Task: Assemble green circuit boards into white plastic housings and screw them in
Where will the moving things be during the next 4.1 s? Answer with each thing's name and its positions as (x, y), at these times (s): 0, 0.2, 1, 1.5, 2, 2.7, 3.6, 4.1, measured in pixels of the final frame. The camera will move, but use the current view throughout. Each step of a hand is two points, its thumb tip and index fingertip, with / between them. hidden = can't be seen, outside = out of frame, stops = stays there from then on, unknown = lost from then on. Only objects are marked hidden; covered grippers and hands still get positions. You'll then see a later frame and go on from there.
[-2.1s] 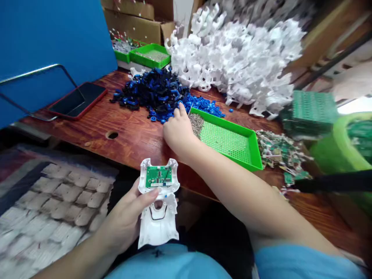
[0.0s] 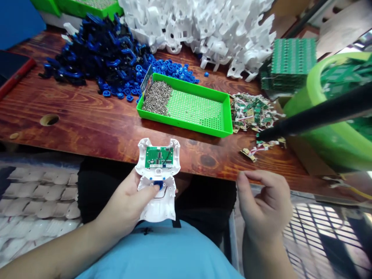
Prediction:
white plastic housing with green board: (158, 178) (163, 177) (202, 165) (191, 175) (188, 174) (190, 176) (154, 154) (179, 151)
small round blue button: (158, 184) (161, 182) (196, 170) (185, 184) (180, 186) hidden (153, 162) hidden
small green circuit board with wire: hidden hidden (267, 168) (202, 188) (197, 191) (197, 193) (250, 161) (225, 149)
left hand: (165, 184)/(162, 169) (171, 181)/(165, 167) (200, 175)/(181, 126) (193, 194)/(206, 179) (187, 192)/(196, 187) (184, 189)/(198, 193) (155, 151)/(146, 126) (174, 148)/(162, 127)
right hand: (240, 177)/(245, 175) (256, 168)/(258, 165) (259, 179)/(268, 172) (209, 198)/(206, 190) (208, 198)/(209, 187) (210, 195)/(208, 191) (241, 173)/(257, 157) (222, 159)/(231, 147)

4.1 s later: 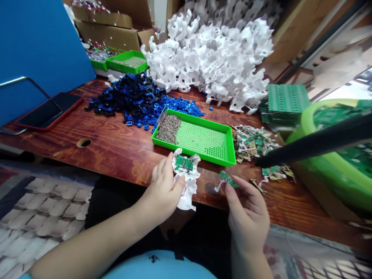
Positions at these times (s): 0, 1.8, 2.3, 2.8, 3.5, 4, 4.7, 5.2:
small green circuit board with wire: (229, 180) (228, 179) (242, 187) (259, 224) (222, 223) (229, 219) (210, 216) (204, 218)
dark blue and black plastic visor piece: hidden hidden hidden (198, 256) (205, 236) (201, 227) (195, 219) (194, 222)
right hand: (226, 189)/(235, 178) (232, 189)/(228, 179) (246, 202)/(250, 191) (264, 244)/(288, 236) (228, 238)/(241, 232) (233, 235)/(253, 233) (215, 233)/(221, 219) (212, 233)/(215, 221)

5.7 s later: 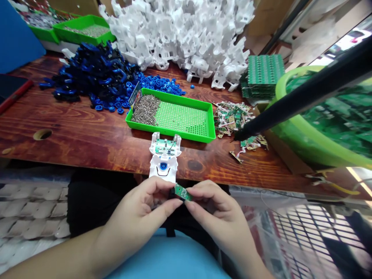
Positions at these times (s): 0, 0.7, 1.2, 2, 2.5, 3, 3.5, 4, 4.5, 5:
small green circuit board with wire: (183, 193) (179, 195) (182, 193) (180, 198) (180, 194) (180, 192) (178, 218) (178, 235) (176, 241) (180, 226)
dark blue and black plastic visor piece: hidden hidden (173, 191) (174, 197) (174, 194) (175, 200) (174, 212) (178, 216) (177, 219) (177, 218)
left hand: (179, 201)/(177, 194) (175, 198)/(176, 192) (175, 198)/(179, 189) (173, 204)/(181, 192) (176, 202)/(179, 192) (174, 195)/(170, 190) (160, 220)/(175, 211) (163, 222)/(173, 218) (151, 238)/(174, 239) (160, 226)/(182, 222)
right hand: (190, 204)/(187, 195) (187, 207)/(187, 198) (189, 205)/(184, 189) (188, 209)/(181, 198) (188, 205)/(180, 193) (182, 212)/(190, 191) (191, 226)/(206, 210) (198, 227)/(195, 223) (192, 233)/(190, 231) (189, 228)/(190, 225)

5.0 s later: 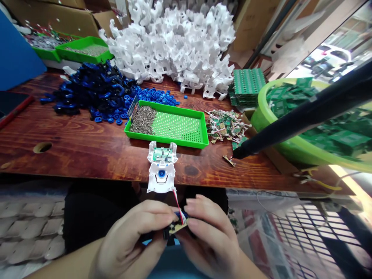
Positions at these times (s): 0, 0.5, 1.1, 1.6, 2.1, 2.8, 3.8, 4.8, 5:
white plastic housing with green board: (162, 167) (162, 167) (162, 167) (162, 167) (162, 167) (160, 171) (160, 179) (159, 184) (159, 184)
small green circuit board with wire: (178, 227) (184, 236) (174, 210) (172, 220) (188, 177) (166, 173) (159, 188) (156, 192) (157, 194)
dark blue and black plastic visor piece: (176, 220) (181, 217) (173, 217) (176, 228) (185, 184) (165, 179) (164, 194) (159, 199) (160, 201)
left hand: (160, 229)/(180, 221) (167, 233)/(182, 227) (168, 214)/(167, 212) (166, 228)/(172, 222) (140, 194)/(142, 191) (159, 185)/(160, 175) (164, 192)/(160, 175) (163, 195)/(159, 177) (163, 195)/(162, 178)
right hand: (187, 230)/(188, 225) (187, 248)/(185, 232) (180, 224)/(184, 206) (178, 234)/(180, 210) (185, 191)/(192, 171) (167, 187)/(167, 169) (166, 199)/(161, 185) (167, 209)/(162, 186) (172, 213)/(168, 191)

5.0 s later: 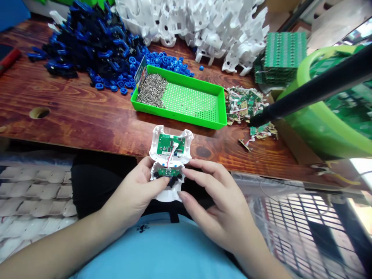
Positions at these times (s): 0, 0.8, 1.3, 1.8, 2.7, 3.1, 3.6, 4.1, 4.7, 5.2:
white plastic housing with green board: (170, 162) (174, 163) (184, 170) (185, 169) (193, 180) (185, 176) (176, 174) (175, 175) (175, 171) (173, 174)
small green circuit board with wire: (169, 172) (169, 176) (179, 184) (182, 182) (187, 196) (180, 188) (174, 182) (171, 186) (168, 186) (166, 185)
dark blue and black plastic visor piece: (171, 179) (169, 182) (176, 184) (183, 187) (189, 201) (180, 195) (170, 191) (168, 191) (164, 189) (162, 186)
left hand: (175, 174)/(174, 156) (177, 175)/(174, 156) (172, 189)/(183, 165) (171, 189)/(188, 174) (172, 201)/(192, 184) (175, 197)/(185, 173) (171, 203)/(180, 174) (166, 215)/(179, 177) (169, 200)/(178, 173) (166, 190)/(174, 172)
right hand: (186, 192)/(183, 170) (183, 191)/(182, 175) (173, 189)/(180, 162) (174, 192)/(177, 171) (172, 203)/(170, 189) (172, 208)/(181, 170) (176, 199)/(173, 192) (171, 200)/(173, 201) (168, 204)/(171, 206) (181, 198)/(172, 188)

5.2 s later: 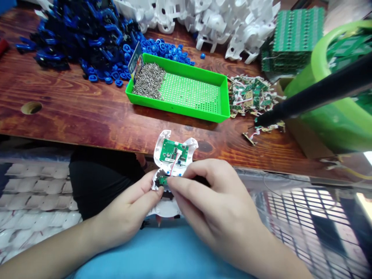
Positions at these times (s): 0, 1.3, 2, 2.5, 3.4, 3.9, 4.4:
white plastic housing with green board: (171, 170) (171, 177) (172, 176) (174, 176) (176, 171) (183, 146) (185, 147)
small green circuit board with wire: (164, 181) (169, 190) (172, 189) hidden hidden (182, 151) (185, 151)
dark blue and black plastic visor piece: (160, 182) (168, 195) hidden hidden hidden (182, 156) (184, 155)
left hand: (165, 186)/(174, 167) (178, 194)/(186, 180) (173, 193)/(185, 178) (175, 193)/(186, 176) (175, 194)/(185, 173) (198, 159)/(200, 156) (200, 150)/(196, 149)
right hand: (179, 195)/(169, 184) (182, 194)/(180, 188) (179, 193)/(179, 187) (179, 192)/(181, 186) (172, 187)/(175, 170) (343, 81)/(289, 89) outside

